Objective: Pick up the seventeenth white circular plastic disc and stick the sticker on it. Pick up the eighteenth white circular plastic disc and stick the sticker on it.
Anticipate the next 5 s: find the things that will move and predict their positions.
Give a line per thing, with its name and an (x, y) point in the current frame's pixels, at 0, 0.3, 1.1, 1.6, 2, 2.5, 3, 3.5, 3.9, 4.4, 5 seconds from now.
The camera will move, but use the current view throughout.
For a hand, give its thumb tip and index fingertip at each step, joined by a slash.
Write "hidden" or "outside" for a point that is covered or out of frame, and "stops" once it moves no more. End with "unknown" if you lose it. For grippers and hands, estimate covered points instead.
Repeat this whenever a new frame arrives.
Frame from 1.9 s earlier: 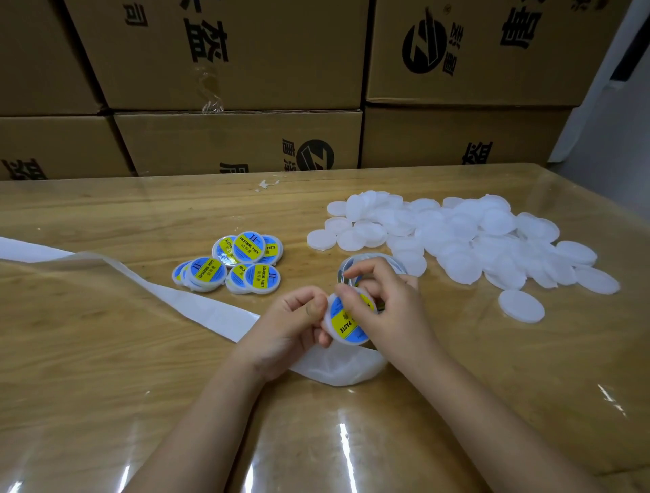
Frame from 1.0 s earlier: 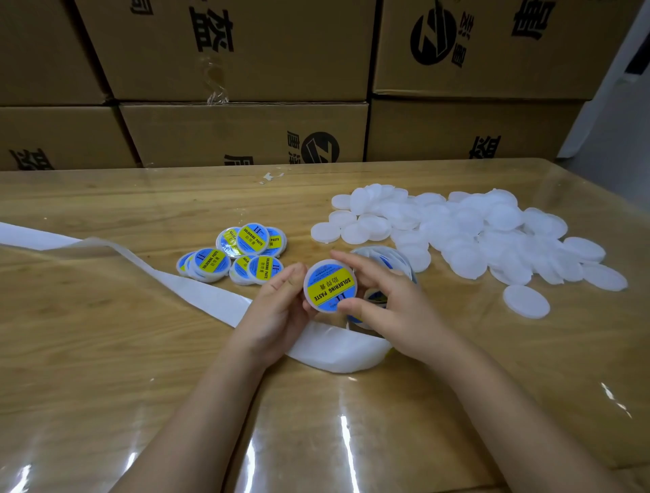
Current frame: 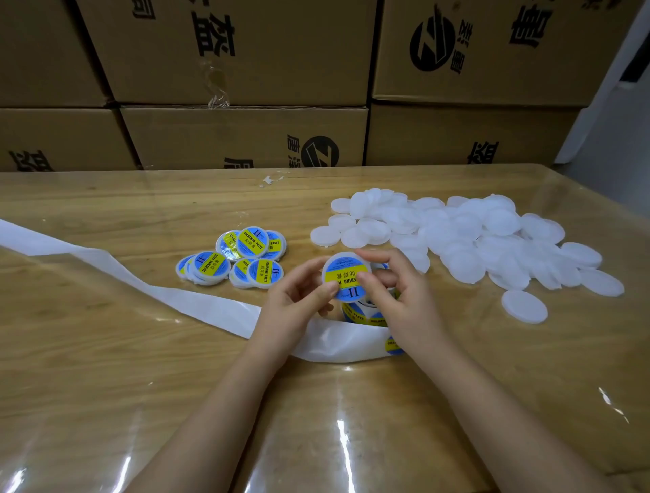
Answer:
white plastic disc with blue-yellow label: (346, 278) (354, 294) (336, 298) (333, 308) (326, 306) (327, 308) (327, 308) (343, 294) (271, 266) (239, 268) (243, 265)
left hand: (337, 285)/(338, 261) (343, 290)/(350, 272) (334, 277)/(331, 292) (324, 277)/(315, 301) (319, 273)/(316, 297) (337, 284)/(322, 297) (323, 275)/(316, 300) (340, 278)/(340, 284) (266, 268)/(265, 274) (246, 287)/(240, 275) (261, 259)/(267, 266)
right hand: (358, 269)/(353, 259) (355, 272)/(369, 277) (331, 300)/(332, 271) (342, 284)/(328, 274) (324, 302)/(318, 270) (345, 284)/(323, 274) (333, 308)/(322, 278) (368, 271)/(348, 258) (445, 251)/(433, 233) (415, 277)/(410, 265) (412, 279)/(409, 283)

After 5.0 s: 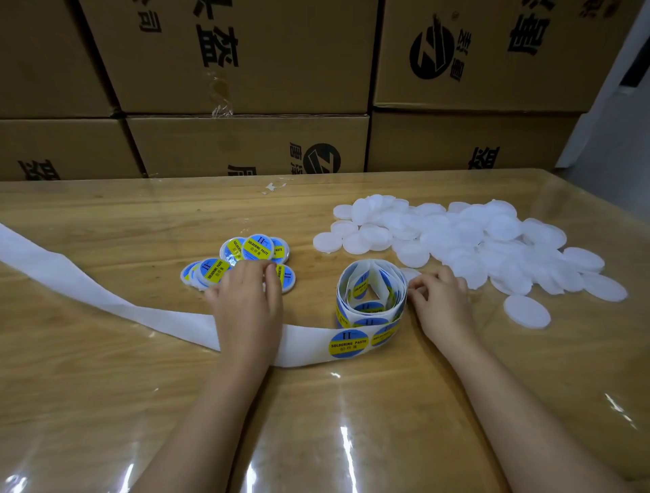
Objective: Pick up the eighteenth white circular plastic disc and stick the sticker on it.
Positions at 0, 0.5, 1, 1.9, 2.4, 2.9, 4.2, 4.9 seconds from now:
white plastic disc: (409, 276) (369, 258) (341, 284) (314, 271) (337, 287) (337, 284) (326, 283) (332, 284)
sticker roll with trailing backing strip: (371, 296) (371, 296) (368, 296) (412, 287) stops
round blue-yellow sticker: (348, 344) (348, 344) (348, 344) (348, 344) (321, 343) (315, 348) (341, 333) (350, 283)
left hand: (265, 266)/(270, 273) (339, 290)/(329, 259) (330, 289)/(324, 292) (307, 274)/(298, 287) (329, 287)/(325, 299) (329, 279)/(328, 297) (317, 280)/(321, 295) (323, 286)/(334, 289)
right hand: (415, 285)/(411, 288) (392, 271)/(384, 272) (369, 299)/(360, 279) (343, 314)/(343, 306) (333, 323)/(327, 317) (324, 328)/(320, 322) (336, 310)/(332, 311) (368, 277)/(364, 275)

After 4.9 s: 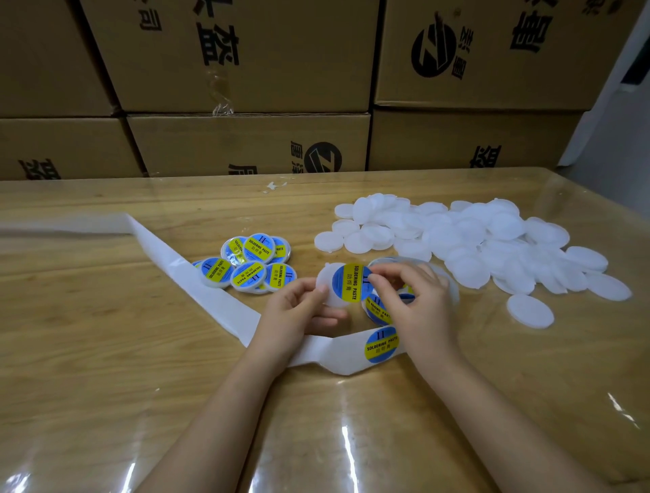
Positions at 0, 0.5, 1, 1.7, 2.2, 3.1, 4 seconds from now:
white plastic disc: (334, 284) (344, 286) (346, 288) (348, 288) (355, 288) (345, 286) (347, 292)
left hand: (325, 285)/(336, 288) (333, 292)/(344, 288) (335, 295)/(346, 291) (336, 294)/(348, 290) (344, 300)/(350, 298) (320, 282)/(339, 290) (321, 283)/(338, 296)
right hand: (370, 276)/(367, 274) (366, 277)/(364, 275) (364, 279)/(363, 278) (365, 285)/(365, 281) (371, 280)/(374, 280) (346, 293)/(349, 264) (352, 282)/(348, 267)

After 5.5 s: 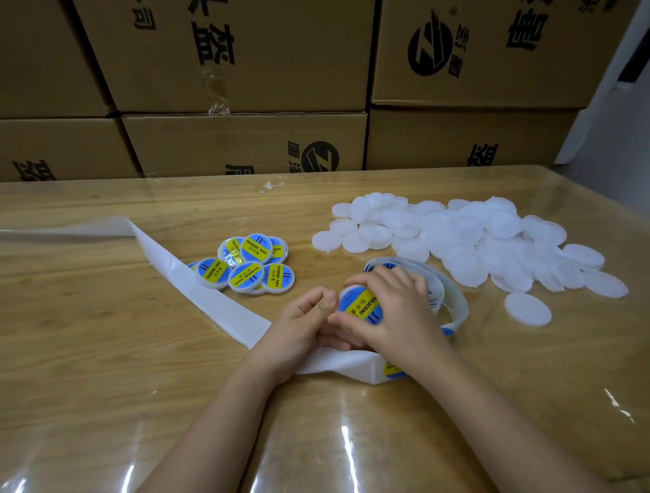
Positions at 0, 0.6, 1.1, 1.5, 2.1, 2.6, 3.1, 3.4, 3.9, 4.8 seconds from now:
white plastic disc: (361, 307) (359, 308) (357, 304) (356, 307) (348, 298) (346, 291) (345, 291) (341, 300) (344, 303) (239, 267)
round blue-yellow sticker: (361, 307) (359, 308) (357, 304) (357, 307) (348, 298) (346, 291) (345, 291) (341, 300) (345, 303) (240, 266)
left hand: (344, 287)/(341, 312) (338, 290)/(341, 315) (334, 290)/(342, 309) (333, 291)/(347, 308) (323, 285)/(339, 297) (327, 280)/(337, 289) (337, 296)/(340, 284) (328, 287)/(338, 288) (341, 298)/(352, 289) (231, 268)/(223, 263)
right hand: (326, 311)/(340, 288) (328, 308)/(343, 292) (340, 296)/(340, 277) (363, 278)/(350, 279) (363, 279)/(347, 271) (359, 281)/(348, 265) (356, 286)/(348, 265) (341, 307)/(338, 267) (362, 284)/(349, 279) (367, 286)/(353, 287)

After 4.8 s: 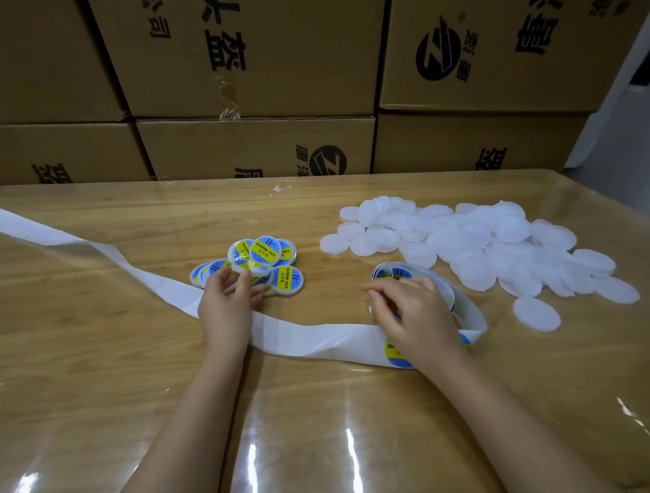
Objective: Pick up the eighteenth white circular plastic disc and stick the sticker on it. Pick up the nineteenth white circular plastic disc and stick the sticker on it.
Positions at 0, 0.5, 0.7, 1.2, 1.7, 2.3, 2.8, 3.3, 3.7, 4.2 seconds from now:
white plastic disc: (250, 268) (235, 275) (219, 294) stops
white plastic disc: (477, 274) (477, 274) (477, 274) (477, 274) (477, 274) (477, 275) (479, 275) (355, 298) (334, 287) (322, 293)
sticker roll with trailing backing strip: (415, 292) (415, 292) (415, 292) (407, 296) (420, 291) (428, 294) (426, 290) stops
round blue-yellow sticker: (250, 267) (235, 275) (218, 293) stops
round blue-yellow sticker: (399, 353) (399, 353) (399, 353) (395, 347) (337, 358) (344, 353) (345, 346) stops
left hand: (242, 270)/(233, 264) (264, 286)/(260, 273) (283, 282)/(285, 273) (333, 323)/(315, 340) (283, 333)/(258, 347) (342, 322)/(342, 335) (336, 304)/(341, 315) (331, 292)/(346, 321) (318, 285)/(330, 302) (329, 304)/(317, 298)
right hand: (375, 289)/(361, 290) (374, 293)/(362, 290) (374, 293)/(362, 291) (398, 275)/(392, 279) (409, 283)/(427, 303) (464, 278)/(473, 263) (472, 277)/(472, 265) (381, 293)/(374, 292) (364, 310)/(359, 278) (359, 323)/(346, 304)

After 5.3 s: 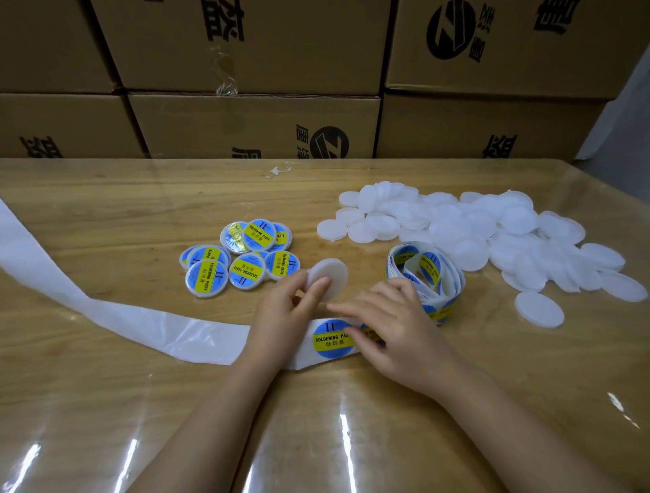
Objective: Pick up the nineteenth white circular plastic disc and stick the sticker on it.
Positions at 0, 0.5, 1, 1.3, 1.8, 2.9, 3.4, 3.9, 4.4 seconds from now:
white plastic disc: (326, 280) (351, 289) (334, 283) (336, 277) (345, 279) (353, 288) (353, 290) (349, 287) (339, 276)
round blue-yellow sticker: (333, 340) (330, 350) (335, 349) (345, 323) (363, 282) (356, 291) (355, 293) (350, 287) (340, 276)
left hand: (325, 280)/(319, 303) (350, 291)/(352, 305) (325, 294)/(328, 305) (322, 284)/(326, 273) (331, 285)/(336, 280) (339, 293)/(346, 286) (339, 294)/(346, 288) (334, 289)/(338, 284) (323, 282)/(328, 282)
right hand: (345, 323)/(328, 305) (338, 331)/(325, 318) (332, 327)/(328, 326) (358, 296)/(352, 298) (383, 279)/(379, 277) (374, 286)/(374, 282) (374, 284)/(372, 282) (384, 276)/(368, 261) (377, 284)/(362, 277)

